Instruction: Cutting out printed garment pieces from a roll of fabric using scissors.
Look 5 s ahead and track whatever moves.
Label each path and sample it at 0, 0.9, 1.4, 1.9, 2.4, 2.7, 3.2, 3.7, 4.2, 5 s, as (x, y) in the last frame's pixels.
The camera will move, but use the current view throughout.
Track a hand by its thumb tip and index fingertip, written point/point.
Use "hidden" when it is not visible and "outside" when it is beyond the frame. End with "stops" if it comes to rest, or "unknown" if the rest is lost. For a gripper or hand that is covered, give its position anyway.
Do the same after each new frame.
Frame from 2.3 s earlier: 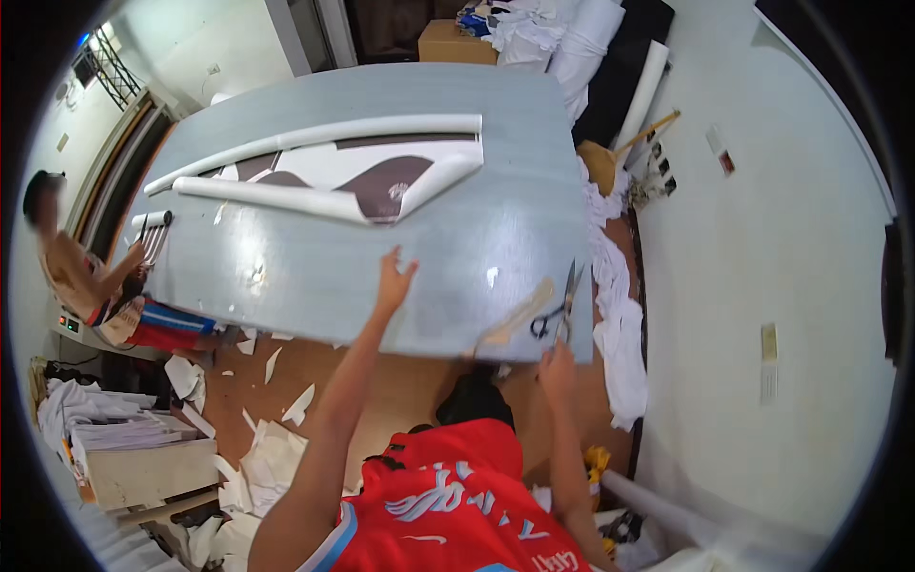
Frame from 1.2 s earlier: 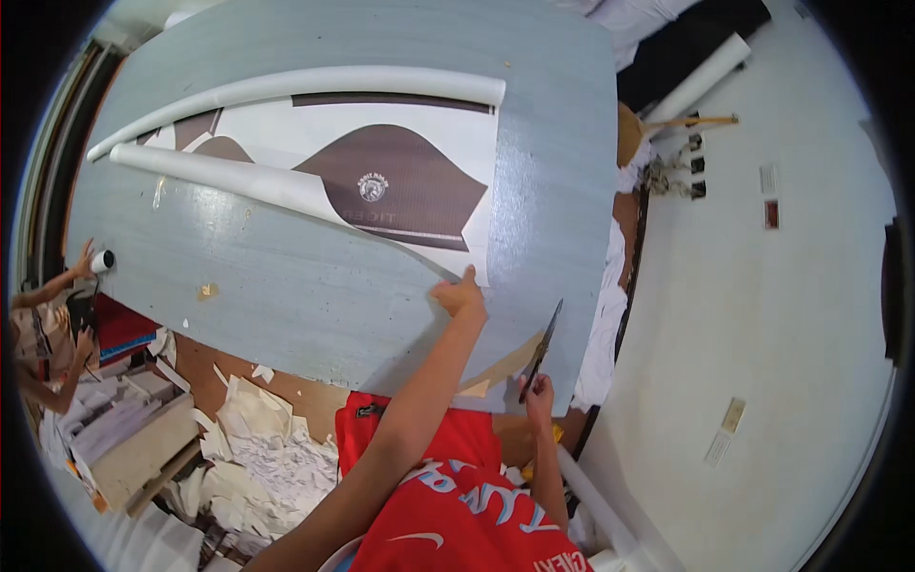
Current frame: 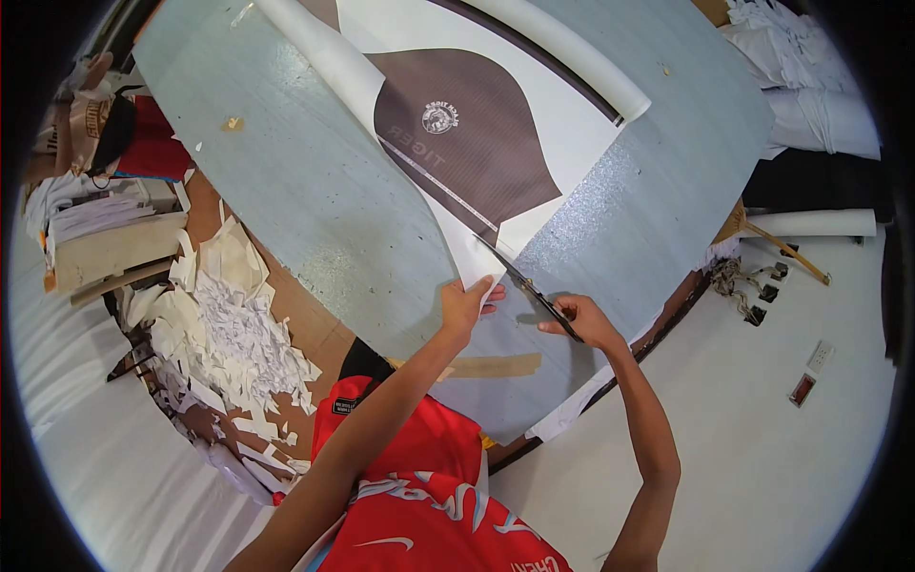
large black-handled scissors: (530, 289) (505, 272) (480, 247) (455, 225) (437, 208) (423, 201) (415, 194) (403, 189) (404, 188) (371, 162)
rolled white sheet with brown printed garment panels: (422, 57) (399, 56) (387, 55) (375, 51) (365, 50) (358, 52) (350, 40) (343, 36) (336, 34) (354, 36)
right hand: (539, 328)/(566, 323) (507, 301)/(533, 299) (480, 274)/(514, 273) (459, 252)/(489, 252) (438, 238)/(469, 236) (418, 227)/(456, 229) (409, 220)/(445, 223) (404, 225)/(442, 223) (409, 222)/(446, 219) (371, 197)/(407, 194)

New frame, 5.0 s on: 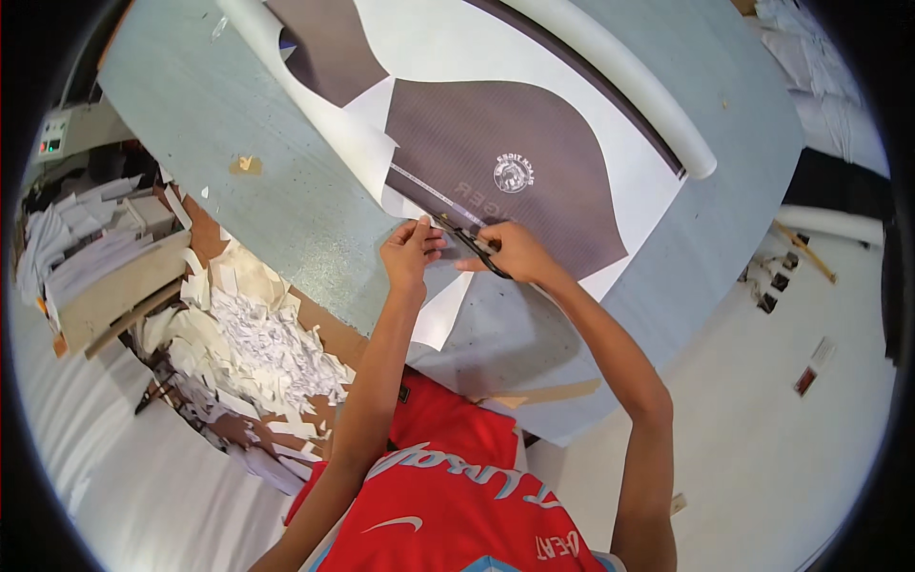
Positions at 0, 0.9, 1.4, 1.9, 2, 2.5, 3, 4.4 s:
large black-handled scissors: (462, 236) (456, 232) (445, 227) (409, 203) (403, 196) (369, 176) (343, 155) (304, 130)
rolled white sheet with brown printed garment panels: (436, 86) (428, 77) (427, 77) (428, 76) (427, 77) (418, 75) (418, 73) (422, 68)
left hand: (425, 217)/(428, 225) (388, 203)/(389, 206) (388, 205)/(392, 208) (386, 211)/(391, 214) (388, 213)/(392, 212) (390, 217)/(393, 213) (395, 215)/(398, 212) (405, 213)/(409, 213)
right hand: (461, 269)/(496, 259) (457, 263)/(486, 261) (440, 254)/(473, 251) (403, 230)/(442, 226) (399, 225)/(438, 223) (365, 204)/(404, 206) (338, 185)/(378, 187) (290, 150)/(335, 148)

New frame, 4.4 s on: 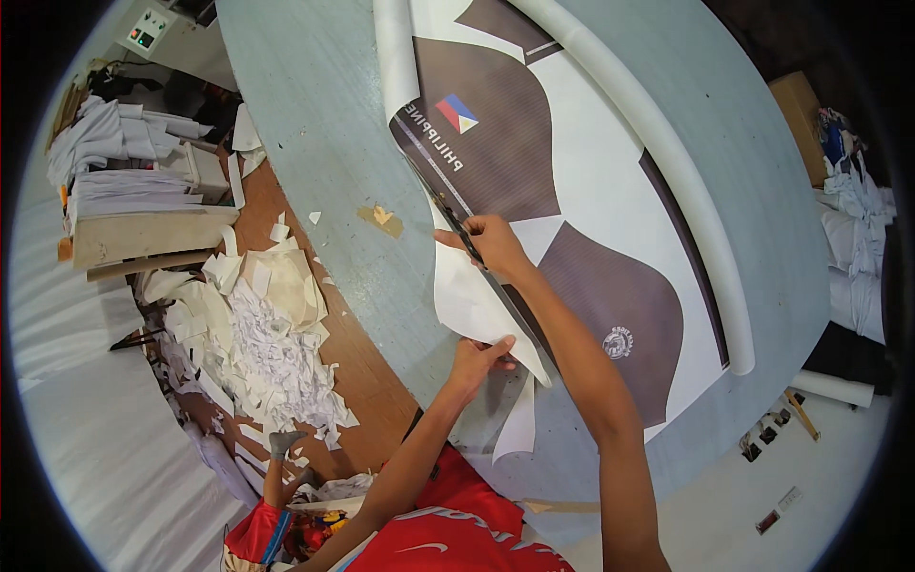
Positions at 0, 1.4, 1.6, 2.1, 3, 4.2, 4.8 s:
large black-handled scissors: (453, 222) (441, 200) (430, 197) (436, 189) (427, 175) (381, 105) (378, 91)
rolled white sheet with brown printed garment panels: (572, 207) (548, 159) (546, 162) (547, 160) (562, 134) stops
long white offcut strip: (472, 300) (442, 275) (442, 275) (442, 275) (442, 275) (442, 275) (455, 268)
left hand: (511, 336)/(509, 333) (409, 217)/(416, 201) (395, 127)/(405, 104) (391, 141)/(358, 116) unknown
right hand: (433, 236)/(474, 253) (423, 213)/(462, 226) (418, 217)/(455, 227) (430, 219)/(456, 229) (422, 203)/(449, 214) (378, 122)/(405, 129) (367, 107)/(395, 112)

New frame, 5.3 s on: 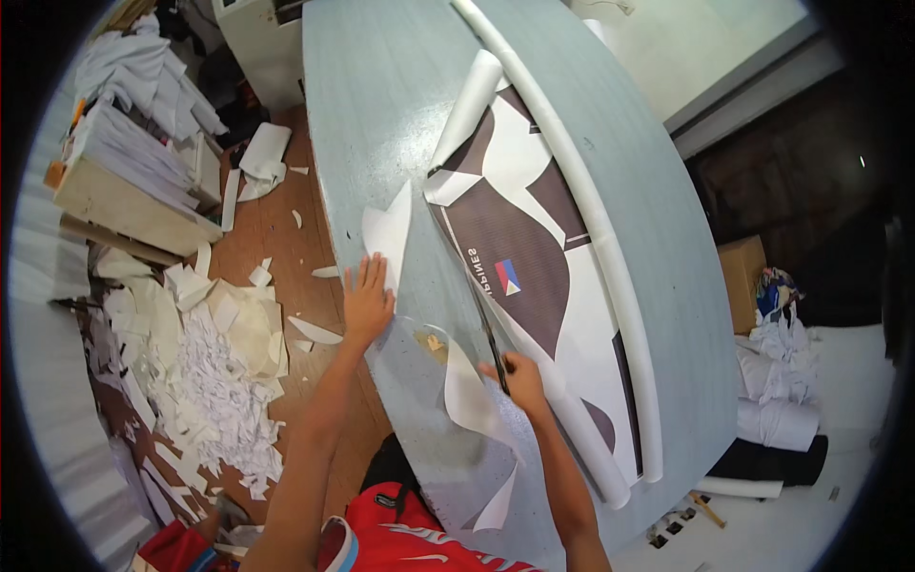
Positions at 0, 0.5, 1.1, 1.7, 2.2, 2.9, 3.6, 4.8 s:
large black-handled scissors: (492, 343) (514, 476) (513, 559) (510, 558) (560, 532) (558, 528) (505, 533) (529, 522)
rolled white sheet with brown printed garment panels: (562, 315) (562, 315) (582, 312) (594, 395) (610, 426) (598, 423) (584, 398) (589, 400)
long white offcut strip: (469, 398) (444, 380) hidden hidden hidden hidden hidden hidden
left hand: (389, 291)/(380, 257) (333, 320)/(322, 308) (569, 346)/(557, 318) (544, 493)/(543, 479) (542, 529)/(559, 514) (539, 526)/(548, 509) (537, 502)/(524, 492) (534, 505)/(527, 502)
right hand: (478, 366)/(505, 377) (478, 497)/(495, 508) (482, 558)/(483, 564) (492, 563)/(489, 568) (547, 543)/(541, 549) (538, 544)/(539, 550) (483, 543)/(475, 550) (513, 523)/(501, 528)

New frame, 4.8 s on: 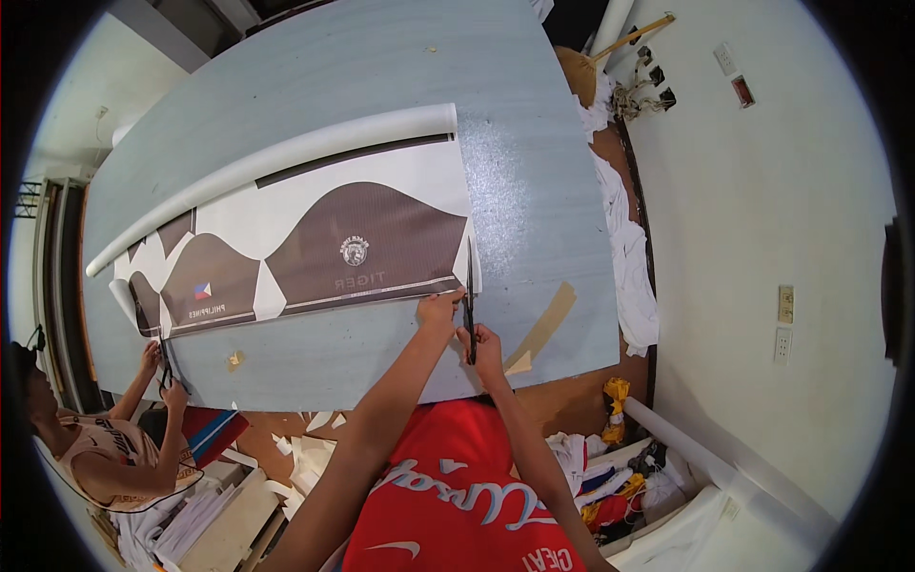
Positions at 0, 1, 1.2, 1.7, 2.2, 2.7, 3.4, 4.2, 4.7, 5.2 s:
large black-handled scissors: (470, 303) (464, 278) (471, 276) (473, 267) (499, 248) (497, 255) (471, 229) (416, 184) (390, 175) (364, 169)
rolled white sheet with brown printed garment panels: (286, 233) (273, 240) (277, 237) (275, 246) (278, 241) (275, 243) (274, 249) (278, 250) (285, 252) (288, 252)
left hand: (462, 286)/(452, 295) (460, 296)/(449, 296) (455, 296)/(441, 291) (458, 300)/(439, 295) (459, 299)/(420, 301) (477, 270)/(460, 243) (487, 274)/(466, 247) (509, 271)/(475, 245) (511, 271)/(481, 247) (513, 268)/(484, 246)
right hand: (457, 326)/(465, 341) (457, 299)/(463, 315) (458, 299)/(464, 315) (468, 291)/(480, 309) (507, 281)/(528, 281) (517, 283)/(536, 279) (488, 254)/(514, 248) (443, 199)/(462, 182) (417, 181)/(432, 156) (391, 166)/(399, 144)

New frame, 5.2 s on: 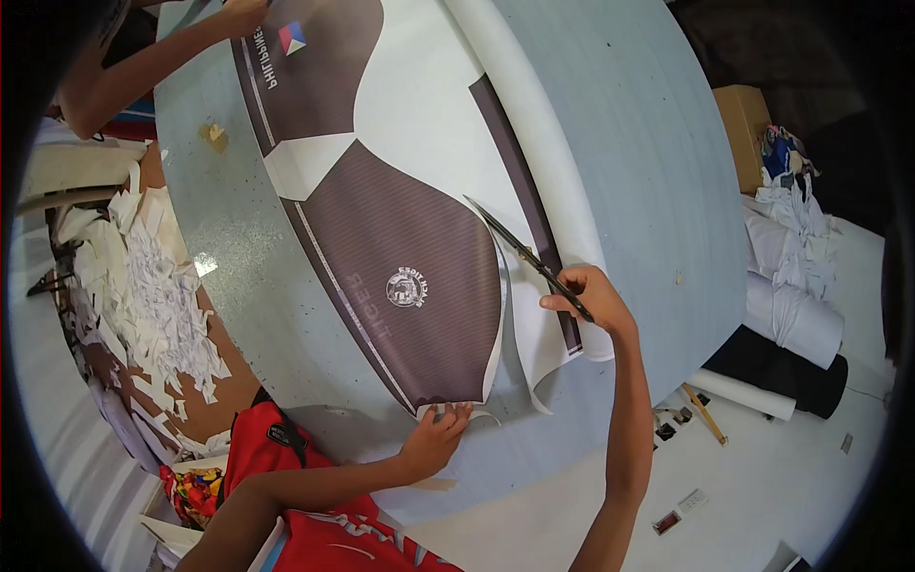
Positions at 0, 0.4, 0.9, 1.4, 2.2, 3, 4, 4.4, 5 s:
large black-handled scissors: (530, 257) (525, 240) (510, 227) (489, 218) (454, 216) (383, 433) (234, 224) (242, 217) (275, 228)
rolled white sheet with brown printed garment panels: (389, 136) (398, 140) (405, 140) (414, 136) (416, 144) (387, 143) (406, 128) (404, 134) (410, 137)
left hand: (453, 437)/(466, 405) (450, 444)/(467, 411) (451, 444)/(467, 412) (453, 446)/(468, 415) (418, 419)/(428, 400) (312, 258)/(317, 246) (290, 176)/(294, 163) (303, 191)/(295, 191) (306, 199)/(294, 198)
right hand: (540, 304)/(569, 304) (544, 287)/(570, 283) (530, 275)/(559, 267) (508, 267)/(534, 257) (463, 276)/(501, 270) (335, 459)/(349, 469) (203, 223)/(201, 236) (215, 208)/(208, 225) (236, 228)/(233, 252)

